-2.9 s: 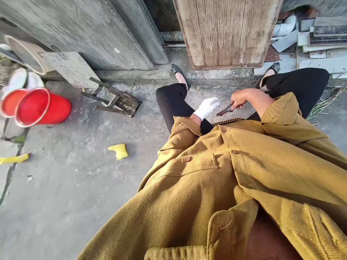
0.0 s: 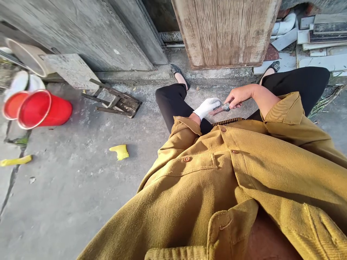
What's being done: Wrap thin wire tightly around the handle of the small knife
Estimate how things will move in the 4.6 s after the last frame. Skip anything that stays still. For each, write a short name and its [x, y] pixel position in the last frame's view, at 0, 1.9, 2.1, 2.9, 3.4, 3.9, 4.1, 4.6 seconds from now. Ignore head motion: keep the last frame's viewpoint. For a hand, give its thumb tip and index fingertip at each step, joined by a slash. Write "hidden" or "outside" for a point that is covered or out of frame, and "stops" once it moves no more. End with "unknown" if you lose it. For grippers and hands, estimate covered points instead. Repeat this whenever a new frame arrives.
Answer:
small knife with brown wooden handle: [225, 108] [223, 99] [223, 88] [229, 76] [228, 110] [226, 84] [228, 104] [227, 77]
thin silver wire: [226, 107] [224, 99] [223, 89] [226, 76] [230, 109] [227, 84] [227, 104] [225, 77]
left hand: [224, 102]/[220, 105] [223, 101]/[221, 105] [223, 105]/[223, 110] [224, 102]/[224, 106] [221, 104]/[221, 107] [225, 108]/[225, 112] [222, 107]/[223, 110] [226, 103]/[223, 108]
right hand: [227, 110]/[227, 110] [222, 102]/[226, 105] [220, 92]/[225, 94] [223, 76]/[225, 85] [230, 114]/[235, 112] [221, 88]/[227, 91] [228, 109]/[233, 106] [222, 80]/[225, 85]

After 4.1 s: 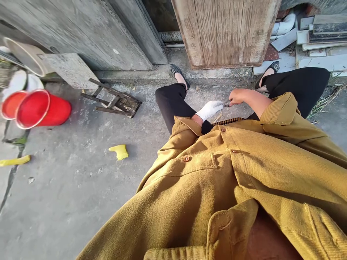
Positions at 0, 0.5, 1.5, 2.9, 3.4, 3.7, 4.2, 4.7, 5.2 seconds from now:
small knife with brown wooden handle: [228, 104] [227, 77] [226, 85] [225, 106] [231, 99] [228, 113] [228, 92] [226, 95] [230, 111]
thin silver wire: [227, 104] [225, 77] [227, 86] [226, 106] [232, 99] [230, 112] [228, 92] [227, 95] [232, 110]
right hand: [228, 109]/[233, 106] [221, 80]/[225, 85] [221, 88]/[228, 91] [224, 109]/[230, 110] [232, 102]/[238, 100] [229, 117]/[236, 114] [225, 98]/[231, 98] [223, 98]/[230, 99] [232, 113]/[238, 110]

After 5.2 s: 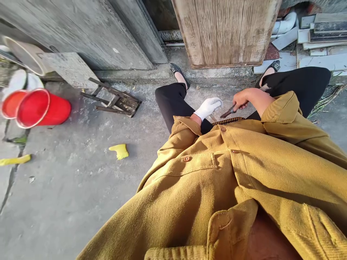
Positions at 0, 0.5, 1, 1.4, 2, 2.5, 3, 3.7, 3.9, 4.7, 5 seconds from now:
small knife with brown wooden handle: [230, 110] [229, 75] [228, 111] [228, 78] [223, 91] [230, 115] [224, 84] [223, 102] [222, 90] [222, 97] [227, 86]
thin silver wire: [232, 109] [227, 75] [229, 110] [228, 78] [224, 92] [232, 113] [225, 84] [225, 102] [222, 90] [223, 97] [228, 87]
right hand: [232, 112]/[238, 110] [223, 77]/[227, 85] [229, 116]/[235, 114] [222, 85]/[227, 88] [221, 93]/[227, 97] [231, 117]/[238, 112] [221, 85]/[225, 91] [227, 106]/[228, 106] [221, 94]/[225, 95] [224, 103]/[228, 103] [229, 92]/[232, 93]

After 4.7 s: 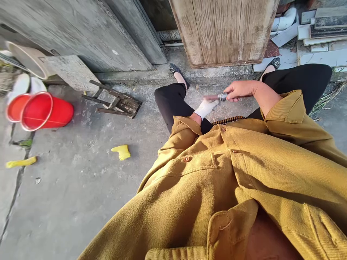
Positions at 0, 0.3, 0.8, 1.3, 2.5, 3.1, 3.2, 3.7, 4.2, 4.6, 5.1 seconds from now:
small knife with brown wooden handle: [222, 97] [227, 85] [224, 90] [230, 104] [222, 95] [229, 110] [227, 110] [229, 79] [224, 92] [230, 92] [223, 86]
thin silver wire: [222, 97] [228, 86] [226, 90] [230, 103] [224, 95] [230, 110] [228, 109] [229, 79] [225, 92] [230, 92] [223, 86]
left hand: [220, 100]/[219, 104] [221, 105]/[222, 109] [223, 99]/[221, 104] [223, 104]/[222, 108] [225, 100]/[220, 104] [215, 97]/[217, 101] [214, 96]/[215, 100] [223, 106]/[223, 110] [221, 97]/[219, 103] [221, 102]/[222, 106] [224, 99]/[221, 106]
right hand: [224, 102]/[228, 103] [229, 91]/[232, 92] [223, 93]/[230, 96] [234, 106]/[237, 104] [223, 101]/[227, 101] [232, 114]/[236, 112] [230, 115]/[234, 113] [227, 85]/[231, 88] [223, 97]/[228, 98] [230, 97]/[235, 97] [220, 89]/[225, 93]

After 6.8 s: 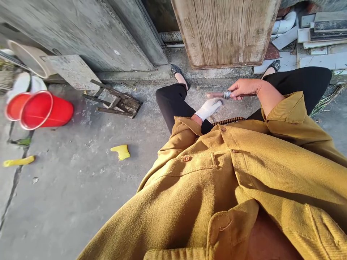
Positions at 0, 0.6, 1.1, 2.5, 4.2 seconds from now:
small knife with brown wooden handle: [226, 95] [223, 80] [230, 68] [233, 66] [222, 91]
thin silver wire: [227, 95] [223, 81] [228, 67] [230, 62] [219, 87]
left hand: [223, 102]/[224, 105] [225, 101]/[223, 104] [213, 91]/[219, 94] [212, 86]/[214, 94] [210, 85]/[211, 95]
right hand: [225, 95]/[231, 96] [218, 87]/[225, 86] [230, 72]/[231, 74] [227, 65]/[231, 71] [208, 98]/[216, 93]

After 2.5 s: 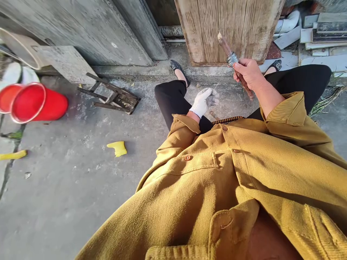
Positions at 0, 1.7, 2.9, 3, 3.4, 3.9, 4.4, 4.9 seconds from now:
small knife with brown wooden handle: [235, 64] [223, 89] [226, 85] [226, 85] [225, 86] [224, 85] [224, 85] [227, 83]
thin silver wire: [232, 60] [219, 86] [224, 81] [224, 82] [223, 84] [222, 84] [223, 84] [225, 80]
left hand: [213, 85]/[215, 93] [211, 83]/[211, 93] [214, 87]/[212, 87] [213, 89]/[209, 83] [214, 93]/[214, 91] [210, 86]/[211, 90] [207, 80]/[212, 90] [204, 78]/[211, 88]
right hand: [229, 64]/[233, 69] [209, 97]/[217, 92] [212, 91]/[218, 89] [211, 91]/[218, 88] [211, 94]/[218, 88] [210, 94]/[218, 88] [210, 94]/[217, 88] [214, 92]/[218, 88]

